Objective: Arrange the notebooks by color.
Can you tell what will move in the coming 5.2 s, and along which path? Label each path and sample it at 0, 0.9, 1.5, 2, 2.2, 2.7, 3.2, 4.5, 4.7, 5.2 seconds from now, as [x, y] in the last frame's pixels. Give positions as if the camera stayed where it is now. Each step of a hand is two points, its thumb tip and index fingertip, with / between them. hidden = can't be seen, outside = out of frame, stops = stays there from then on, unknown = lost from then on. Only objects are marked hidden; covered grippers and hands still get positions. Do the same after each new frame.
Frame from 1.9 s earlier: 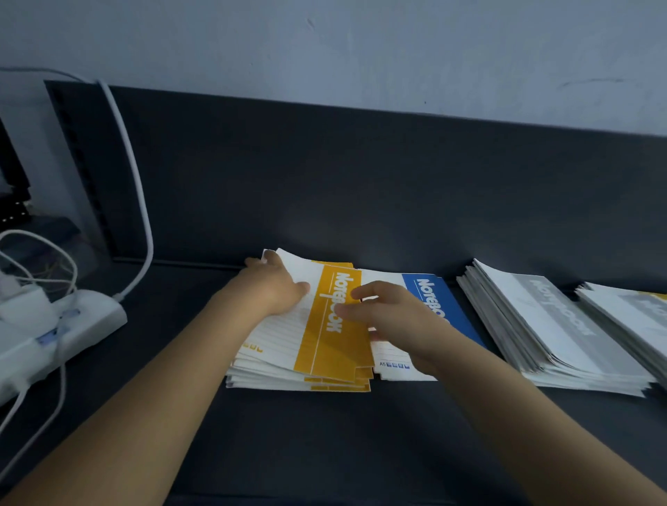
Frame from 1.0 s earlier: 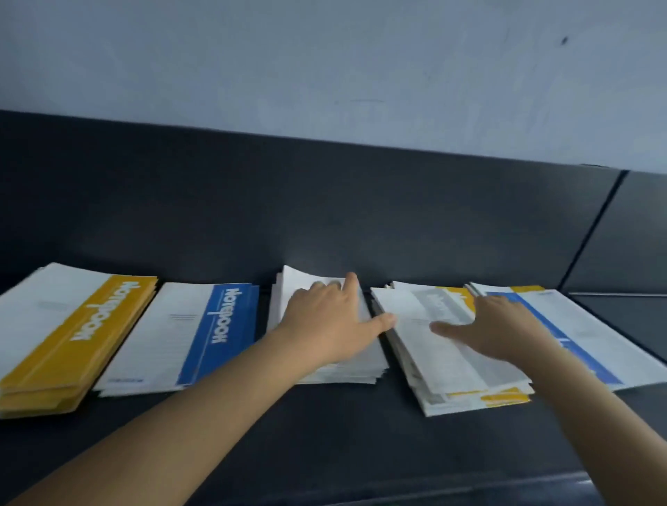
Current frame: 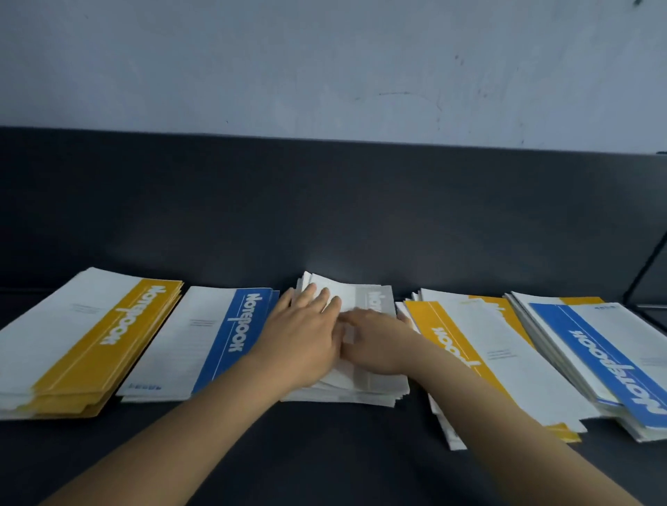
gray and white notebook: [349, 334] [327, 332] [327, 332] [327, 332] [327, 332] [327, 332] [327, 332] hidden hidden hidden
yellow and white notebook: [490, 355] [496, 368] [413, 316] [159, 290] [111, 324] [106, 323] stops
gray and white notebook: hidden hidden [461, 347] [461, 347] [461, 347] [461, 347] [461, 347] [342, 336] [330, 332] [330, 332]
left hand: [342, 317]/[340, 287] [495, 352]/[442, 305] [407, 261]/[382, 274] [52, 268]/[58, 279] [45, 303]/[38, 270] [126, 326]/[138, 277] [440, 355]/[404, 303] [413, 316]/[383, 283] [480, 349]/[429, 329] [473, 357]/[444, 312]
right hand: [338, 336]/[334, 320] [482, 361]/[543, 320] [446, 286]/[439, 257] [143, 309]/[194, 276] [99, 319]/[142, 288] [120, 318]/[172, 276] [466, 357]/[520, 353] [424, 337]/[454, 310] [484, 364]/[531, 347] [478, 364]/[515, 351]

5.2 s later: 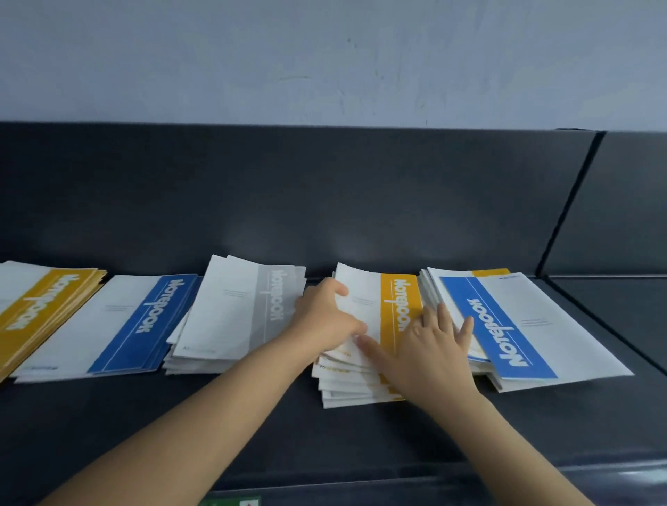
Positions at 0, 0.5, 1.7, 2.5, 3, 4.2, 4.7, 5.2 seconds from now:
yellow and white notebook: [377, 318] [242, 243] [29, 307] [29, 307] [29, 307] [29, 307] [29, 307] hidden
gray and white notebook: hidden [406, 318] [406, 318] [368, 313] [297, 326] [233, 312] stops
yellow and white notebook: hidden hidden hidden hidden [398, 343] [381, 318] [248, 251] outside
left hand: [365, 326]/[346, 287] [181, 247]/[183, 210] [194, 323]/[185, 259] [330, 314]/[329, 266] [268, 259]/[277, 243] [366, 329]/[346, 305] [232, 261]/[212, 207] outside
right hand: [361, 331]/[412, 319] [132, 329]/[215, 228] [224, 329]/[294, 272] [379, 302]/[395, 291] [318, 286]/[330, 229] [403, 311]/[422, 294] [283, 262]/[310, 244] [9, 324]/[40, 302]

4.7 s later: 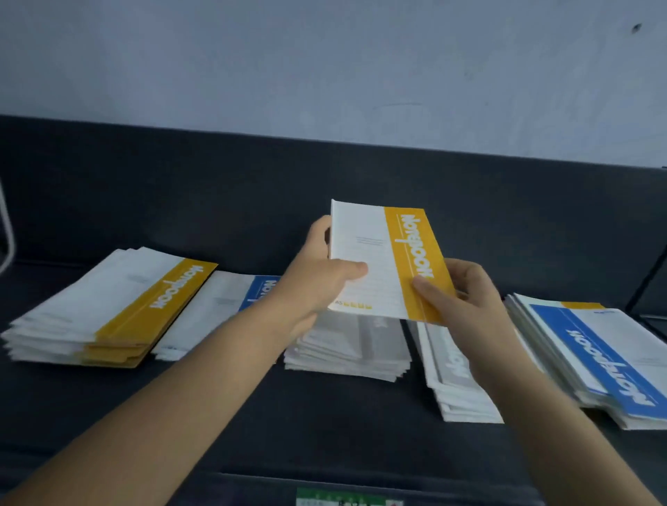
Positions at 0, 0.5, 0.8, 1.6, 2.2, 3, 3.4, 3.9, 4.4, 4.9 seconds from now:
yellow and white notebook: [386, 261] [135, 287] [126, 291] [152, 295] stops
gray and white notebook: [453, 360] [453, 360] [453, 360] [453, 360] [437, 335] [384, 300] [352, 318] [340, 314] stops
yellow and white notebook: hidden hidden hidden hidden [455, 355] [455, 355] [455, 355] [458, 353] [471, 305] [320, 258]
left hand: [364, 268]/[342, 217] [113, 275]/[135, 244] [138, 273]/[144, 257] [477, 344]/[435, 317] [444, 323]/[421, 285] [390, 279]/[371, 258] [366, 362]/[375, 293] [397, 326]/[385, 273] [435, 300]/[407, 276] [293, 251]/[295, 236]
right hand: [415, 274]/[434, 260] [151, 304]/[171, 287] [158, 285]/[197, 260] [461, 352]/[486, 324] [434, 348]/[441, 341] [411, 285]/[405, 264] [427, 304]/[458, 314] [431, 336]/[477, 326] [489, 259]/[493, 265] [361, 281]/[369, 254]

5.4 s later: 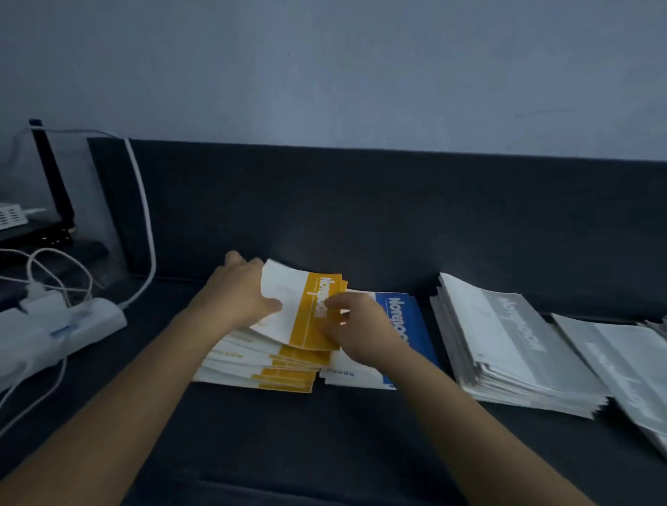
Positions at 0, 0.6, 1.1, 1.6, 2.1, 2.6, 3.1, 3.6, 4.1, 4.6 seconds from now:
yellow and white notebook: [297, 306] [263, 307] [263, 307] [263, 307] [263, 307] [263, 307] [263, 307] [263, 307] hidden hidden
gray and white notebook: [625, 365] [625, 365] [625, 365] [622, 330] [521, 320] [508, 339] stops
yellow and white notebook: hidden hidden hidden outside outside outside outside [434, 279] [289, 313] [288, 310]
left hand: [282, 301]/[265, 283] [423, 297]/[378, 274] outside/[607, 360] [621, 289]/[625, 238] [592, 317]/[531, 287] [631, 352]/[572, 311] [663, 331]/[614, 296] [422, 271]/[395, 237] [295, 309]/[281, 280] [565, 329]/[519, 292]
right hand: [324, 318]/[324, 296] [459, 312]/[472, 281] outside outside [581, 327]/[569, 320] [663, 391]/outside outside [439, 296]/[449, 272] [323, 304]/[326, 294] [585, 307]/[575, 312]

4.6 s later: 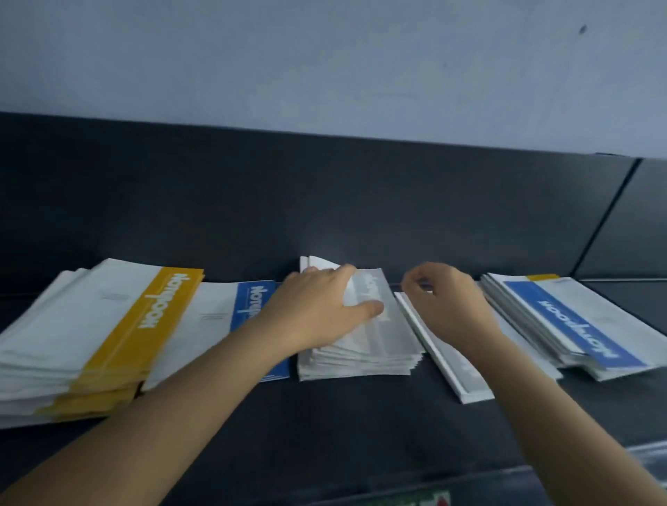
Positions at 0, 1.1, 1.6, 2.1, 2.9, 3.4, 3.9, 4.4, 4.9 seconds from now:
gray and white notebook: [474, 349] [482, 240] [367, 262] [369, 322] [359, 308] stops
yellow and white notebook: hidden [468, 346] [468, 346] [468, 346] [481, 309] [230, 281] [116, 323] [97, 321] [97, 321]
left hand: [385, 300]/[359, 269] [438, 266]/[412, 277] [327, 245]/[314, 235] [400, 345]/[368, 293] [387, 267]/[372, 249] [213, 277]/[189, 225] [101, 332]/[90, 289] [204, 306]/[166, 231] [455, 339]/[414, 289]
right hand: [407, 277]/[403, 282] [508, 233]/[504, 225] [425, 282]/[437, 261] [446, 304]/[461, 301] [495, 280]/[499, 275] [240, 285]/[250, 268] [110, 326]/[162, 290] [237, 295]/[259, 265] [459, 353]/[511, 346]

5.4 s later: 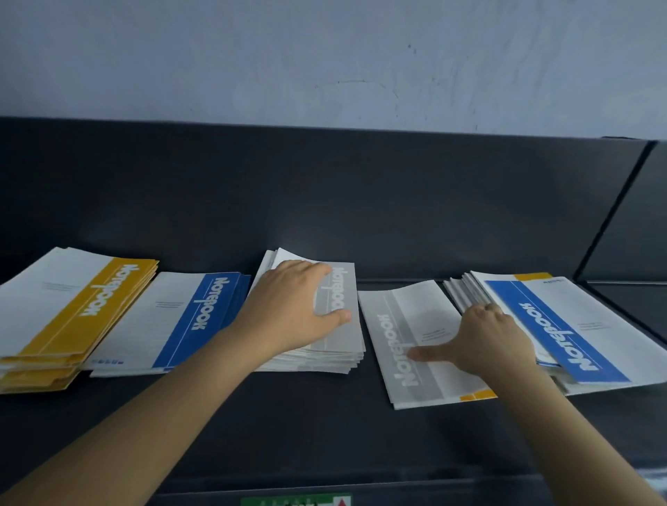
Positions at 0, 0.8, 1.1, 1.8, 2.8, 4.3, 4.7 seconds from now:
gray and white notebook: [422, 342] [346, 255] [324, 263] [316, 300] [297, 302] stops
yellow and white notebook: hidden [390, 349] [390, 349] [390, 349] [440, 318] [103, 290] [103, 290]
left hand: [355, 305]/[335, 258] [274, 260]/[277, 251] [264, 247]/[261, 229] [329, 309]/[313, 279] [249, 274]/[251, 248] [236, 286]/[212, 236] [462, 317]/[412, 282]
right hand: [404, 351]/[474, 310] [358, 258]/[374, 229] [389, 236]/[401, 215] [362, 286]/[370, 272] [434, 300]/[449, 287] [273, 255]/[284, 245] [511, 317]/[578, 322]

